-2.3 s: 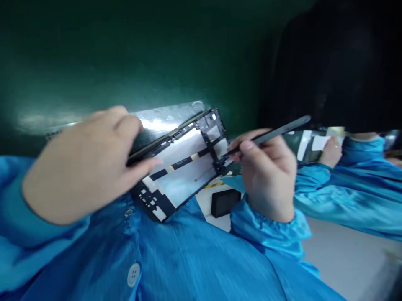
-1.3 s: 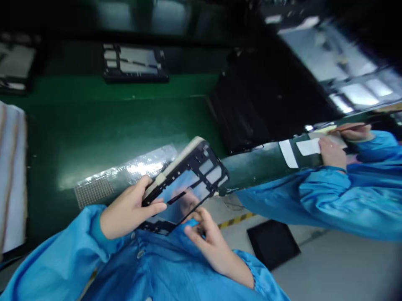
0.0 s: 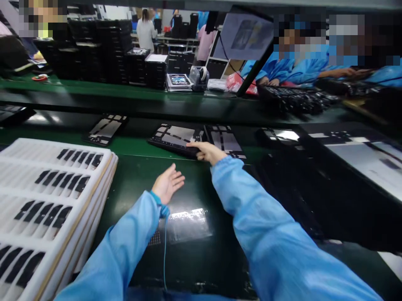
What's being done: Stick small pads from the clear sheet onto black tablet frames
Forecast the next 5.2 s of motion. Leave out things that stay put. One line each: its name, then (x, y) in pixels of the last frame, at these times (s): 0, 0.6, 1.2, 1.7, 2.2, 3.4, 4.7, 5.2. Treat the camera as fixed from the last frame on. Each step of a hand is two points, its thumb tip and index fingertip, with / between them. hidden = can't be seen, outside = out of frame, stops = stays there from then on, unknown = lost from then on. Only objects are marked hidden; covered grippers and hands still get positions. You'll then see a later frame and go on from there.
black tablet frame: (178, 138) (219, 270) (212, 264) stops
black tweezers: hidden (285, 268) (172, 217) (207, 229) (204, 244) (213, 242) (235, 226) (232, 221)
left hand: (181, 163)/(182, 167) (199, 220)/(196, 217) (158, 221)/(159, 224) (161, 224)/(156, 222) (156, 224)/(149, 219) (155, 226)/(148, 217) unknown
right hand: (184, 143)/(184, 145) (265, 270)/(259, 269) (164, 231)/(161, 227) (193, 237)/(192, 230) (190, 250)/(186, 239) (199, 247)/(196, 240) (218, 226)/(221, 224) (217, 223)/(218, 220)

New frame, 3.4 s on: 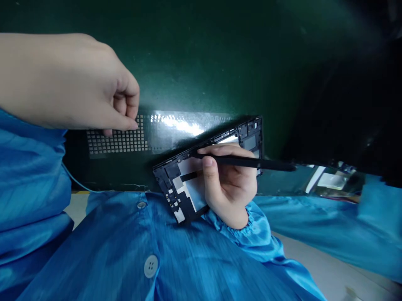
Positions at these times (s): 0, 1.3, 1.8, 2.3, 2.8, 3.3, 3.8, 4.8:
black tweezers: (244, 161) (295, 139) (297, 130) (199, 119) (174, 125) (300, 137) (285, 114) (311, 183)
right hand: (204, 161)/(209, 153) (252, 135)/(256, 133) (253, 130)/(257, 125) (167, 143)/(166, 134) (147, 144)/(146, 139) (263, 129)/(265, 130) (206, 135)/(207, 127) (284, 179)/(284, 178)

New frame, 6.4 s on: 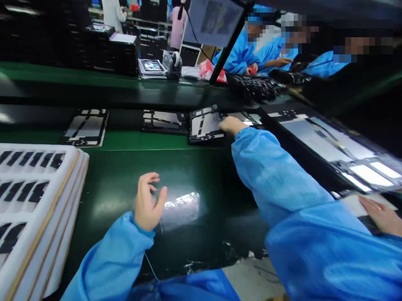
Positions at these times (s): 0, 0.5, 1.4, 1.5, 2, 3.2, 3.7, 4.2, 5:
black tablet frame: (206, 125) (197, 130) (197, 130) (197, 130) (197, 130) hidden hidden hidden hidden
black tablet frame: (165, 120) (155, 125) (201, 247) stops
black tweezers: hidden hidden (154, 203) (151, 205) (151, 204) (149, 203) (171, 202) (197, 229) (152, 205)
left hand: (164, 187)/(156, 174) (159, 172)/(157, 169) (139, 218)/(139, 220) (136, 221)/(137, 224) (137, 218)/(136, 221) (138, 218)/(136, 222) (139, 217)/(136, 220) (139, 217)/(133, 214) (139, 219)/(136, 220)
right hand: (202, 111)/(206, 111) (158, 131)/(162, 134) (146, 220)/(146, 212) (140, 219)/(142, 212) (139, 218)/(143, 213) (139, 219)/(141, 213) (163, 213)/(163, 213) (184, 235)/(181, 229) (143, 220)/(147, 213)

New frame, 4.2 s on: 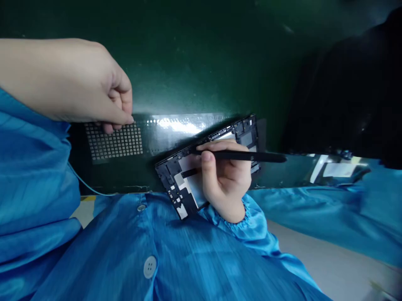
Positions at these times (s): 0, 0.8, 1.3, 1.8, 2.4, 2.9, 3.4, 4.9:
black tablet frame: (207, 167) (207, 167) (207, 167) (207, 167) (207, 167) (207, 167) (207, 167) (201, 160)
black tweezers: (237, 156) (162, 91) (285, 133) (279, 94) (162, 95) (290, 127) (240, 98) (302, 179)
left hand: (126, 117)/(114, 111) (127, 120)/(120, 121) unknown
right hand: (202, 157)/(206, 150) (136, 117)/(146, 108) (250, 130)/(251, 128) (202, 123)/(203, 115) (136, 122)/(144, 116) (256, 124)/(254, 124) (194, 123)/(193, 117) (272, 174)/(276, 172)

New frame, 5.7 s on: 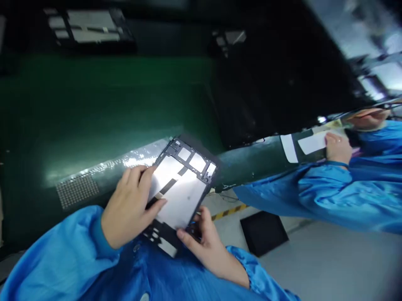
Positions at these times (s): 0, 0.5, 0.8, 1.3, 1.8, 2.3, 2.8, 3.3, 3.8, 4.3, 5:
black tablet frame: (178, 195) (165, 47) (152, 44) (152, 44) (152, 44) (152, 44) hidden hidden hidden hidden hidden
black tablet frame: (88, 28) (88, 28) (88, 28) (106, 108) (163, 185) (148, 185) stops
black tweezers: hidden hidden hidden (96, 125) (138, 164) (101, 165) (106, 157) (139, 176) (94, 164) (95, 165) (142, 175)
left hand: (166, 195)/(158, 167) (82, 127)/(85, 116) (83, 130)/(88, 123) (72, 107)/(88, 111) (140, 189)/(139, 183) (88, 181)/(86, 184) (91, 179)/(88, 182) (95, 180)/(89, 177) (93, 180)/(87, 181) (104, 162)/(108, 163) unknown
right hand: (182, 230)/(187, 210) (157, 3)/(166, 13) outside (72, 118)/(108, 141) (127, 182)/(129, 176) (91, 182)/(91, 177) (98, 175)/(105, 172) (130, 183)/(126, 179) (84, 184)/(89, 178) (84, 184)/(92, 177) (134, 181)/(129, 178)

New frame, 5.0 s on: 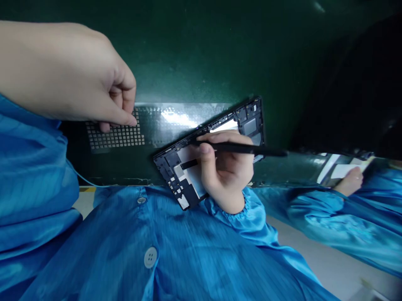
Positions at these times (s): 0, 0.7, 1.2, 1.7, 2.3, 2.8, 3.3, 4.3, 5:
black tablet frame: (209, 154) (209, 154) (209, 154) (209, 154) (209, 154) (209, 154) (209, 154) (220, 152) (227, 151)
black tweezers: (239, 148) (170, 108) (295, 114) (297, 114) (172, 119) (299, 112) (323, 97) (311, 160) (304, 174)
right hand: (204, 148)/(208, 144) (141, 135)/(142, 128) (265, 110)/(264, 113) (224, 119)/(231, 113) (140, 140)/(141, 136) (261, 110)/(268, 110) (235, 109)/(246, 100) (290, 156)/(290, 156) (270, 167)/(278, 165)

